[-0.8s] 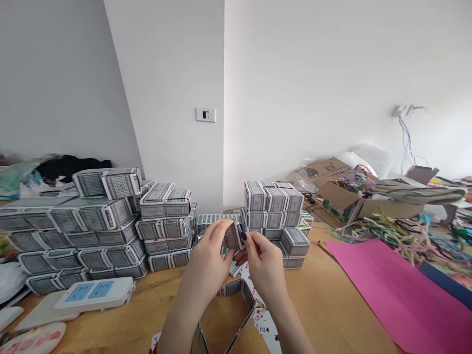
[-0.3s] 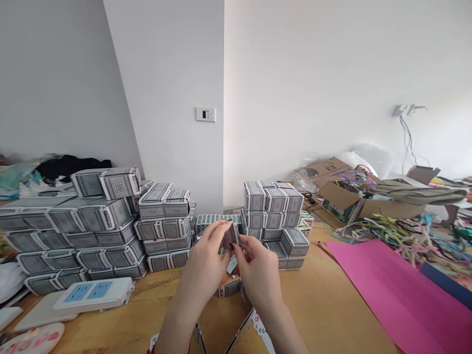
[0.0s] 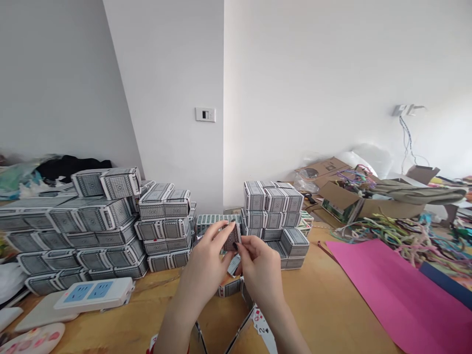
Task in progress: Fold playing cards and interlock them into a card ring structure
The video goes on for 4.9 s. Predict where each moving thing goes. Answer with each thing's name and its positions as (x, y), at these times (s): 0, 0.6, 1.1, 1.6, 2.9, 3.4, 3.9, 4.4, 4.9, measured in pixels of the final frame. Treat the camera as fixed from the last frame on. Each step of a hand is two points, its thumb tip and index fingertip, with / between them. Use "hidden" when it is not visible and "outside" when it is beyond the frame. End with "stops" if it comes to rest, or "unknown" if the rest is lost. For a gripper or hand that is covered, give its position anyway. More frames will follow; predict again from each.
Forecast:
folded playing card unit: (232, 236) (240, 243) (244, 248) (244, 251) (256, 235) (255, 259) (256, 263) stops
two of hearts card: hidden hidden hidden hidden (250, 274) (250, 274) (250, 274) (248, 273) (243, 267)
left hand: (230, 249)/(237, 224) (242, 240)/(238, 249) (239, 237)/(237, 251) (233, 235)/(230, 255) (228, 234)/(228, 252) (222, 234)/(221, 252) (223, 236)/(221, 254) (225, 241)/(221, 259) (229, 252)/(231, 261)
right hand: (239, 243)/(236, 247) (253, 230)/(249, 250) (255, 233)/(256, 257) (252, 231)/(252, 252) (265, 233)/(260, 234) (261, 260)/(254, 261) (262, 274)/(254, 261) (252, 288)/(250, 263) (247, 255)/(250, 258)

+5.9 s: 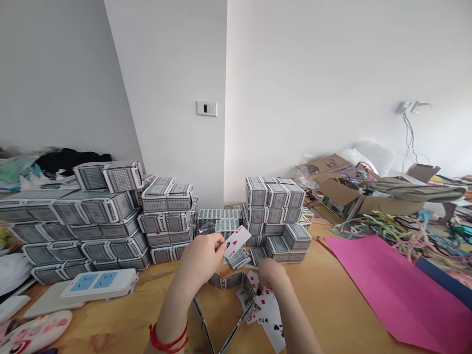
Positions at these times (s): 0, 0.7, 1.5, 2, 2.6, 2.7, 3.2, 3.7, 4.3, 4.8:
folded playing card unit: (257, 256) (257, 256) (249, 241) (250, 233) (252, 236) (252, 239) (253, 240) (251, 241) (254, 242) (258, 245)
two of hearts card: (236, 241) (230, 245) (224, 236) (214, 225) (221, 228) (219, 230) (215, 228) (220, 230) (223, 238) (224, 242)
left hand: (225, 244)/(225, 252) (220, 241)/(221, 252) (213, 234)/(217, 236) (207, 224)/(205, 213) (202, 234)/(216, 238) (200, 234)/(215, 241) (191, 240)/(209, 238) (198, 240)/(216, 240) (203, 235)/(216, 248) (211, 238)/(215, 252)
right hand: (263, 299)/(259, 280) (270, 275)/(265, 273) (248, 253)/(248, 234) (250, 246)/(248, 221) (252, 252)/(249, 224) (252, 254)/(248, 226) (253, 255)/(249, 227) (252, 255)/(248, 228) (253, 256)/(249, 228) (255, 261)/(250, 231)

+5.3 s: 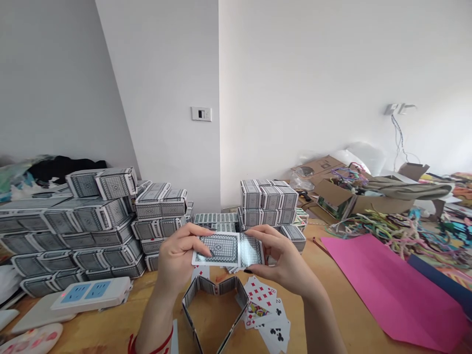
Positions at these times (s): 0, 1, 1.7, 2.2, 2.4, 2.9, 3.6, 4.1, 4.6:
folded playing card unit: (251, 251) (250, 249) (243, 238) (223, 232) (210, 238) (209, 237) (206, 233) (207, 231) (212, 235)
two of hearts card: (218, 249) (219, 246) (224, 231) (215, 216) (221, 221) (224, 224) (225, 224) (225, 223) (229, 228)
folded playing card unit: (232, 269) (232, 269) (232, 269) (232, 269) (229, 262) (229, 261) (240, 233) stops
left hand: (206, 242)/(211, 258) (207, 241)/(215, 254) (209, 229)/(216, 216) (218, 230)/(218, 229) (215, 230)/(216, 229) (218, 240)/(218, 222) (207, 235)/(207, 222) (207, 234)/(207, 222) (211, 239)/(212, 225)
right hand: (251, 268)/(244, 238) (244, 267)/(240, 235) (239, 252)/(240, 226) (242, 244)/(240, 245) (237, 257)/(235, 251) (234, 274)/(233, 249) (249, 233)/(250, 234) stops

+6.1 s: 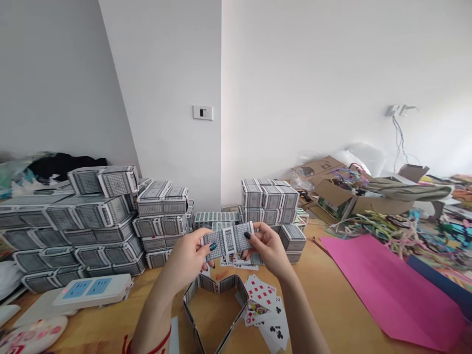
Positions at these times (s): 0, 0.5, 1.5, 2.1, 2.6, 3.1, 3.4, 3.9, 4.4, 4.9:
folded playing card unit: (213, 244) (219, 238) (214, 218) (219, 220) (214, 219) (215, 217) (211, 215) (216, 218) (221, 222) (215, 219)
folded playing card unit: (244, 236) (244, 235) (225, 242) (216, 246) (212, 245) (210, 244) (205, 240) (203, 247) (211, 254) (204, 249)
eight of diamonds card: (261, 293) (261, 293) (261, 293) (258, 290) (260, 281) (251, 230) (247, 230) (252, 227) (260, 227) (260, 221)
left hand: (213, 245)/(217, 235) (221, 236)/(219, 241) (215, 228)/(213, 222) (210, 226)/(206, 214) (206, 227)/(202, 214) (206, 225)/(205, 216) (205, 225)/(204, 216) (211, 230)/(214, 218) (213, 228)/(212, 218) (207, 228)/(207, 216)
right hand: (250, 234)/(248, 232) (249, 234)/(246, 232) (249, 272)/(249, 262) (257, 301)/(254, 272) (258, 265)/(255, 263) (259, 228)/(262, 224) (259, 230)/(259, 212) (261, 229)/(260, 212) (265, 228)/(265, 212) (269, 229)/(269, 215)

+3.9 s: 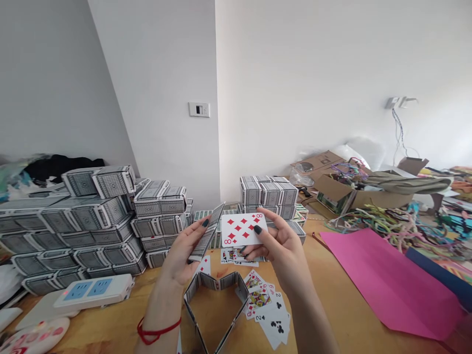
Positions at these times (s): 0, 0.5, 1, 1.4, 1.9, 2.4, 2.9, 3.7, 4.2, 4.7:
folded playing card unit: (215, 216) (220, 221) (213, 217) (219, 222) (220, 224) (223, 227) (227, 231) (223, 225) (216, 231) (222, 307)
folded playing card unit: (202, 246) (210, 252) (203, 248) (204, 252) (204, 255) (208, 257) (212, 259) (212, 252) (206, 260) outside
eight of diamonds card: (243, 229) (251, 227) (252, 221) (249, 244) (255, 240) (254, 238) (256, 238) (249, 228) (243, 236) hidden
left hand: (210, 229)/(212, 217) (212, 227)/(211, 216) (206, 226)/(205, 215) (209, 231)/(213, 219) (209, 232)/(214, 220) (212, 233)/(217, 223) (216, 235)/(220, 224) (213, 231)/(216, 221) (205, 233)/(206, 223) (206, 324)/(207, 298)
right hand: (260, 227)/(259, 210) (263, 225)/(263, 209) (267, 227)/(268, 212) (266, 239)/(254, 246) (268, 239)/(262, 244) (265, 240)/(260, 242) (270, 241)/(261, 243) (266, 242)/(250, 226) (250, 234)/(245, 219) unknown

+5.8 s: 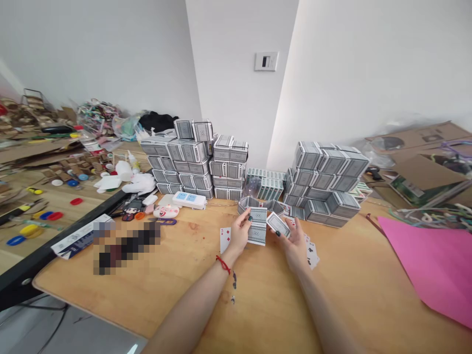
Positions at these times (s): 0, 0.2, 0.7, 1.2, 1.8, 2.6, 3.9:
folded playing card unit: (258, 215) (259, 217) (258, 218) (259, 219) (261, 220) (264, 226) (266, 228)
folded playing card unit: (257, 234) (255, 235) (254, 237) (253, 237) (254, 238) (255, 243) (256, 246)
eight of diamonds card: (278, 225) (279, 226) (279, 231) (276, 232) (276, 235) (279, 240) (277, 240)
left hand: (252, 221)/(250, 208) (251, 222)/(253, 209) (249, 221)/(252, 210) (253, 221)/(252, 210) (255, 221)/(255, 212) (257, 226)/(259, 217) (258, 229)/(260, 219)
right hand: (281, 232)/(296, 216) (280, 234)/(287, 218) (282, 230)/(284, 231) (279, 231)/(278, 227) (279, 232)/(274, 226) (282, 236)/(276, 233) (280, 235)/(275, 231)

